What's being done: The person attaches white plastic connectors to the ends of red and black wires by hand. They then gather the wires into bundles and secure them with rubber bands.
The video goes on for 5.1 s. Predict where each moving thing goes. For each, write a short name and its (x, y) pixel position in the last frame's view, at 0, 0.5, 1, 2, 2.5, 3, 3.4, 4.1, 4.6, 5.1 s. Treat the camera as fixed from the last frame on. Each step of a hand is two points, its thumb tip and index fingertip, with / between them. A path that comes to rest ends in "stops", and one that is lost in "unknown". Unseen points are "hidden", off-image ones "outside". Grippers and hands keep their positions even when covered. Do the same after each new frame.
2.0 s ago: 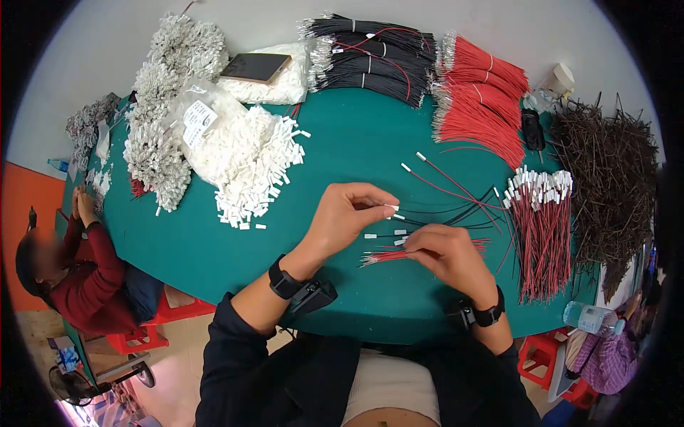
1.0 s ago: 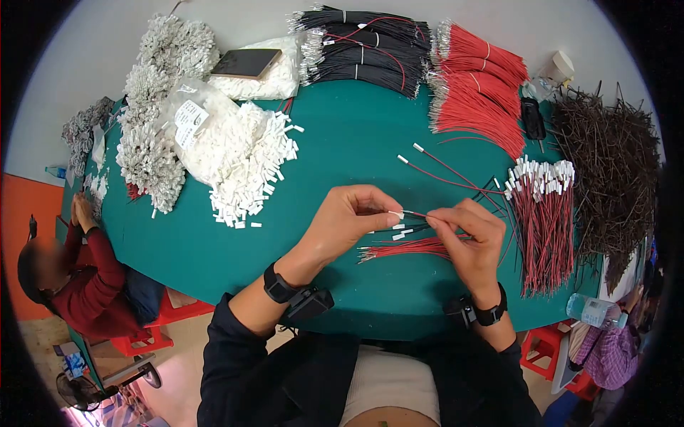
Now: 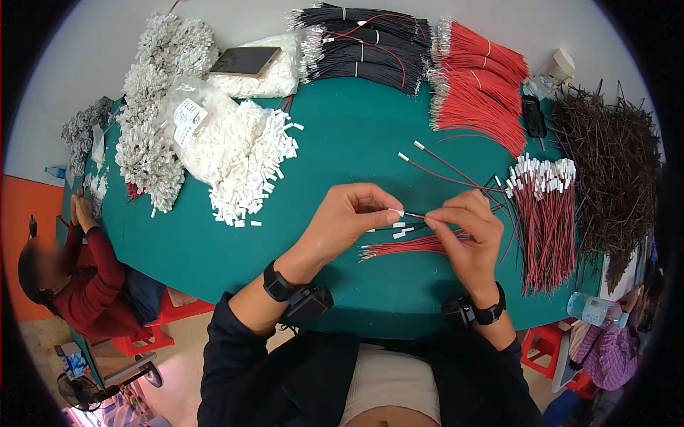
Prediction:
black wire with white connector: (419, 216) (417, 217) (414, 220) (448, 179) stops
black wire with white connector: hidden hidden hidden (418, 214) (440, 194) (434, 210) (423, 217) (418, 219) (414, 220) (412, 222)
left hand: (397, 216)/(398, 209) (398, 219)/(399, 212) (400, 223)/(401, 217) (391, 213)/(391, 206) (386, 199)/(384, 200) (395, 212)/(397, 208) (396, 218)/(399, 212) (396, 215)/(398, 211) (400, 219)/(401, 216) (401, 221)/(402, 219)
right hand: (430, 222)/(434, 214) (430, 223)/(433, 214) (421, 227)/(426, 218) (440, 210)/(442, 203) (404, 255)/(408, 248) (434, 225)/(434, 214) (437, 221)/(441, 210) (434, 222)/(438, 216) (424, 227)/(430, 218) (419, 227)/(426, 218)

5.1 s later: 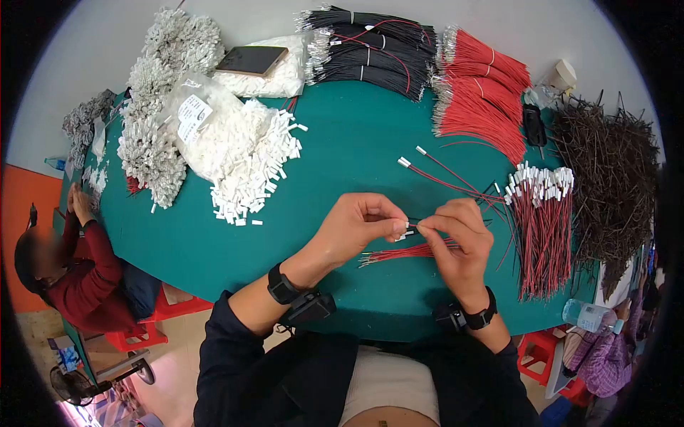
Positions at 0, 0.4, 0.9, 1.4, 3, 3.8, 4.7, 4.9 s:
black wire with white connector: (414, 225) (415, 220) (440, 183) stops
black wire with white connector: hidden hidden (417, 218) (435, 208) (417, 220) (413, 229) (440, 193) (440, 193)
left hand: (403, 224)/(404, 222) (400, 218)/(402, 214) (378, 212)/(381, 198) (391, 210)/(390, 207) (398, 218)/(401, 213) (403, 229)/(407, 226) (396, 227)/(397, 219) (394, 216)/(394, 211)
right hand: (421, 230)/(427, 221) (426, 229)/(429, 218) (434, 231)/(435, 220) (399, 265)/(402, 257) (428, 229)/(431, 220) (421, 233)/(425, 225) (406, 266)/(409, 258) (409, 263)/(412, 255)

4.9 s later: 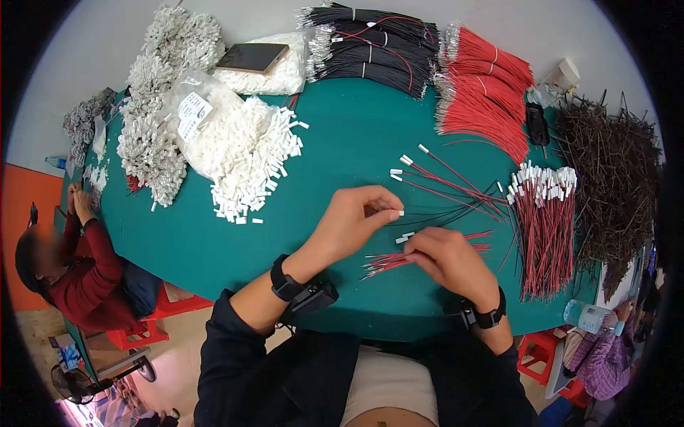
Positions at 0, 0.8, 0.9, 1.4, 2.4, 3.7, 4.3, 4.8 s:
black wire with white connector: (441, 212) (422, 218) (422, 219) (422, 219) (417, 225) (420, 205) stops
black wire with white connector: hidden hidden hidden hidden hidden (410, 229) (442, 199) (440, 208)
right hand: (411, 263)/(414, 254) (435, 224)/(440, 216) (434, 225)/(439, 217) (432, 226)/(438, 219) (424, 230)/(429, 223) (417, 237)/(424, 231) (410, 259)/(414, 252) (420, 242)/(420, 235)

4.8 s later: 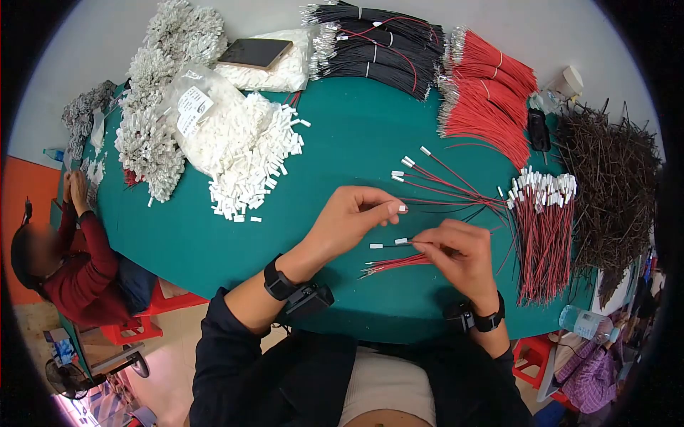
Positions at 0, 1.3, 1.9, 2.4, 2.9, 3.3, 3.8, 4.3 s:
black wire with white connector: (441, 211) (420, 223) (416, 229) (415, 229) (426, 210) (438, 198) stops
black wire with white connector: (406, 240) (406, 240) (406, 240) (406, 240) (406, 240) (406, 240) (431, 219) (435, 211)
left hand: (399, 206)/(403, 210) (405, 220)/(407, 223) (405, 227)/(406, 231) (407, 226)/(407, 231) (393, 209)/(392, 206) (396, 231)/(394, 222) (393, 227)/(391, 217) (394, 217)/(396, 205)
right hand: (421, 245)/(421, 238) (431, 231)/(436, 222) (426, 234)/(430, 228) (424, 233)/(427, 225) (438, 213)/(443, 206) (419, 241)/(423, 236) (409, 260)/(415, 250) (403, 269)/(408, 260)

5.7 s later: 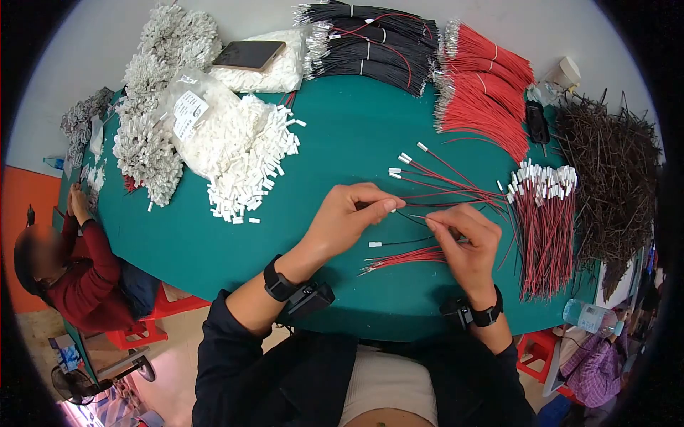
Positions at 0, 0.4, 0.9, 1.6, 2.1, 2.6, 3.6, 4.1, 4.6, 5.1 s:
black wire with white connector: (417, 221) (416, 215) (416, 215) (416, 215) (414, 220) (413, 226) (437, 215) (437, 215) hidden hidden
black wire with white connector: (414, 240) (414, 240) (414, 240) (414, 240) (414, 240) (414, 240) (386, 220) (426, 205) (418, 214) (416, 219)
left hand: (394, 204)/(400, 205) (392, 201)/(403, 204) (395, 206)/(404, 204) (396, 214)/(400, 207) (399, 222)/(402, 212) (402, 230)/(405, 221) (382, 224)/(381, 217) (392, 211)/(398, 200) (396, 216)/(401, 206) (398, 220)/(403, 209)
right hand: (431, 222)/(434, 214) (432, 221)/(435, 215) (432, 223)/(435, 214) (431, 226)/(433, 216) (427, 227)/(431, 218) (423, 232)/(425, 224) (400, 269)/(403, 261) (419, 233)/(421, 227) (431, 224)/(435, 216) (429, 227)/(433, 218)

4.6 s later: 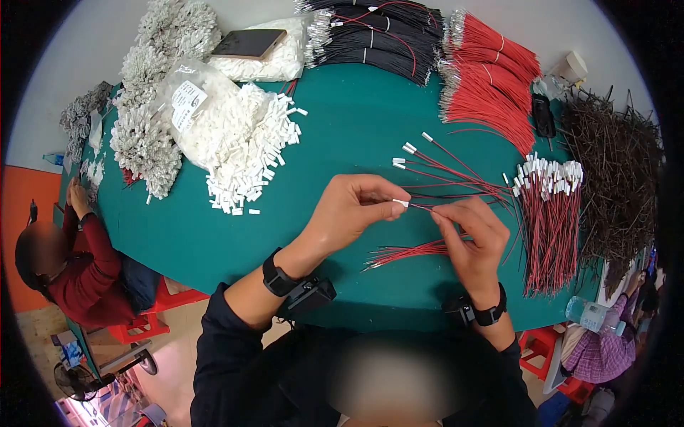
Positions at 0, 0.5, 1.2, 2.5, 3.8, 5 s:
small bunch of red wires: (414, 251) (414, 251) (414, 251) (414, 251) (463, 252) (501, 124)
black wire with white connector: (424, 206) (421, 211) (416, 221) hidden hidden hidden
left hand: (401, 207)/(406, 197) (402, 211)/(407, 201) (407, 223)/(412, 215) (387, 206)/(394, 169) (397, 265)/(399, 244) (407, 156)/(402, 128)
right hand: (437, 216)/(441, 209) (435, 219)/(439, 210) (426, 225)/(431, 216) (451, 213)/(454, 200) (501, 255)/(510, 227) (509, 141)/(510, 139)

